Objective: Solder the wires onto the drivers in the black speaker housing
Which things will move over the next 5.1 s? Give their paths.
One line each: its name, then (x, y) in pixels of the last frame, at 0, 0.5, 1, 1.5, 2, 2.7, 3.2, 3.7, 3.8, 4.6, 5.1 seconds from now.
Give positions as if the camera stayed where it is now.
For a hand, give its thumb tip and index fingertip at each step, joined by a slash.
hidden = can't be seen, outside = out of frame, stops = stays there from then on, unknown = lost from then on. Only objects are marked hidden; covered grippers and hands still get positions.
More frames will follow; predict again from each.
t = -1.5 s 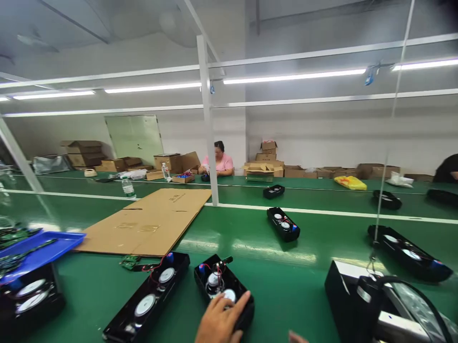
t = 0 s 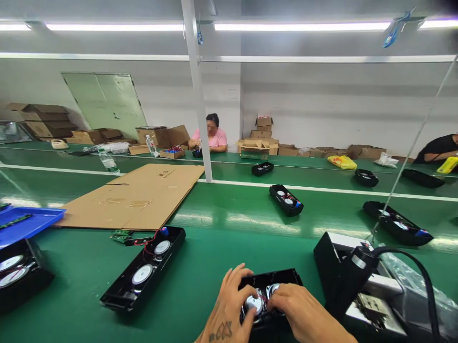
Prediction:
black speaker housing with two drivers: (270, 303) (270, 311) (267, 306) (270, 293) (269, 286) (268, 284) (269, 286) (270, 286) (265, 293) (265, 301) (271, 299)
black corded electric screwdriver: (354, 280) (354, 280) (354, 280) (354, 280) (354, 280) (354, 280) (354, 280) (354, 280) (354, 280) (424, 325) (408, 297)
left hand: (248, 306)/(254, 300) (254, 336)/(254, 318) (258, 334)/(256, 325) (260, 341)/(255, 313) (257, 309)/(246, 294) (259, 311)/(249, 296) (260, 309)/(250, 297) (254, 320)/(257, 305) (251, 328)/(251, 318) (260, 329)/(250, 322) (263, 326)/(256, 318)
right hand: (285, 312)/(266, 318) (280, 331)/(259, 342) (297, 297)/(287, 295) (271, 316)/(254, 311) (264, 301)/(255, 294) (259, 309)/(258, 298) (260, 304)/(255, 294) (261, 310)/(251, 294) (282, 298)/(276, 274) (385, 297)/(394, 297) (372, 279)/(382, 282)

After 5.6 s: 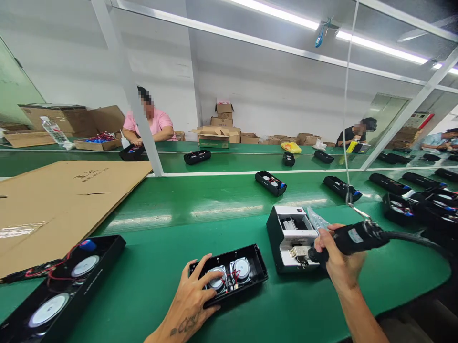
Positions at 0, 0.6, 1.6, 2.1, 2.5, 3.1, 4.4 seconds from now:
black corded electric screwdriver: (347, 241) (315, 249) (249, 263) (239, 274) (298, 252) (343, 243) (323, 240)
left hand: (217, 298)/(214, 298) (226, 304)/(222, 296) (227, 298)/(235, 290) (227, 292)/(235, 279) (220, 299)/(221, 293) (239, 296)/(246, 273) (247, 295)/(243, 284)
right hand: (319, 229)/(329, 230) (290, 248)/(293, 242) (223, 271)/(229, 265) (213, 279)/(218, 282) (271, 247)/(278, 240) (315, 230)/(327, 232) (304, 230)/(309, 232)

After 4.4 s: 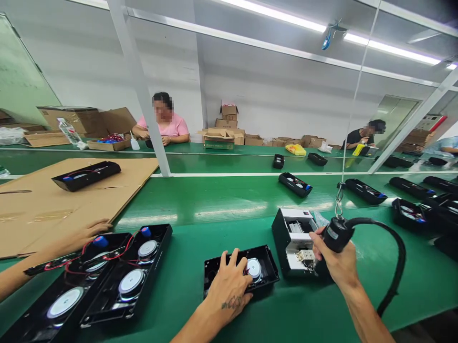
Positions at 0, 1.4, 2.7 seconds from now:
black corded electric screwdriver: (332, 244) (309, 267) (357, 265)
left hand: (253, 297)/(248, 286) (256, 300)/(251, 289) (230, 320)/(242, 278)
right hand: (312, 234)/(317, 235) (286, 261)/(285, 261) (330, 252)/(330, 256)

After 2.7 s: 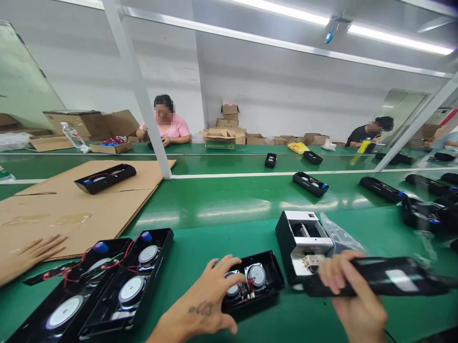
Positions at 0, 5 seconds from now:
black speaker housing with two drivers: (249, 284) (250, 206)
black speaker housing with two drivers: (136, 282) (245, 288)
black corded electric screwdriver: (372, 277) (352, 258)
left hand: (234, 332)/(246, 286) (228, 293)/(230, 301)
right hand: (342, 262)/(341, 266) (245, 286)/(241, 274)

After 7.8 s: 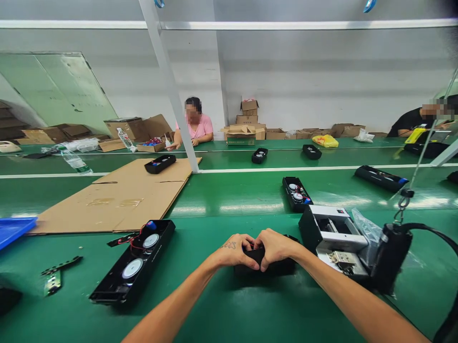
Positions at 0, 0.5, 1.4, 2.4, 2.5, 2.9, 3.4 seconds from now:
black speaker housing with two drivers: (265, 257) (266, 256) (264, 259) (268, 263) (267, 268) (269, 275) (272, 271)
black corded electric screwdriver: (389, 257) (389, 257) (389, 257) (389, 257) (389, 257) (388, 252) (406, 275)
left hand: (259, 269)/(246, 259) (257, 269)/(246, 258) (258, 271)/(246, 258) (258, 289)/(253, 278) (255, 295)/(254, 286) (260, 294)/(253, 292) (264, 287)/(258, 288)
right hand: (262, 271)/(259, 260) (261, 272)/(261, 260) (258, 273)/(262, 257) (270, 282)/(261, 269) (288, 261)/(279, 254) (374, 244)/(388, 241) (378, 255)/(387, 259)

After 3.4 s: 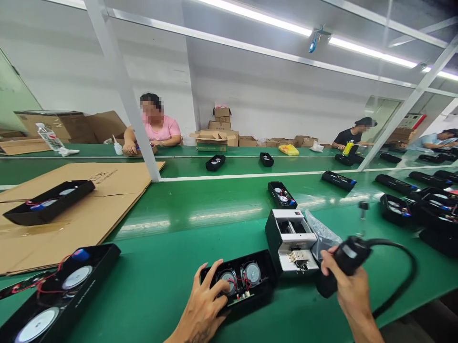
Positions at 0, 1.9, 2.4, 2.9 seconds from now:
black corded electric screwdriver: (342, 264) hidden (259, 280) hidden
left hand: (230, 304)/(223, 307) (227, 301)/(232, 299) (226, 301)/(232, 293) (221, 308)/(234, 285)

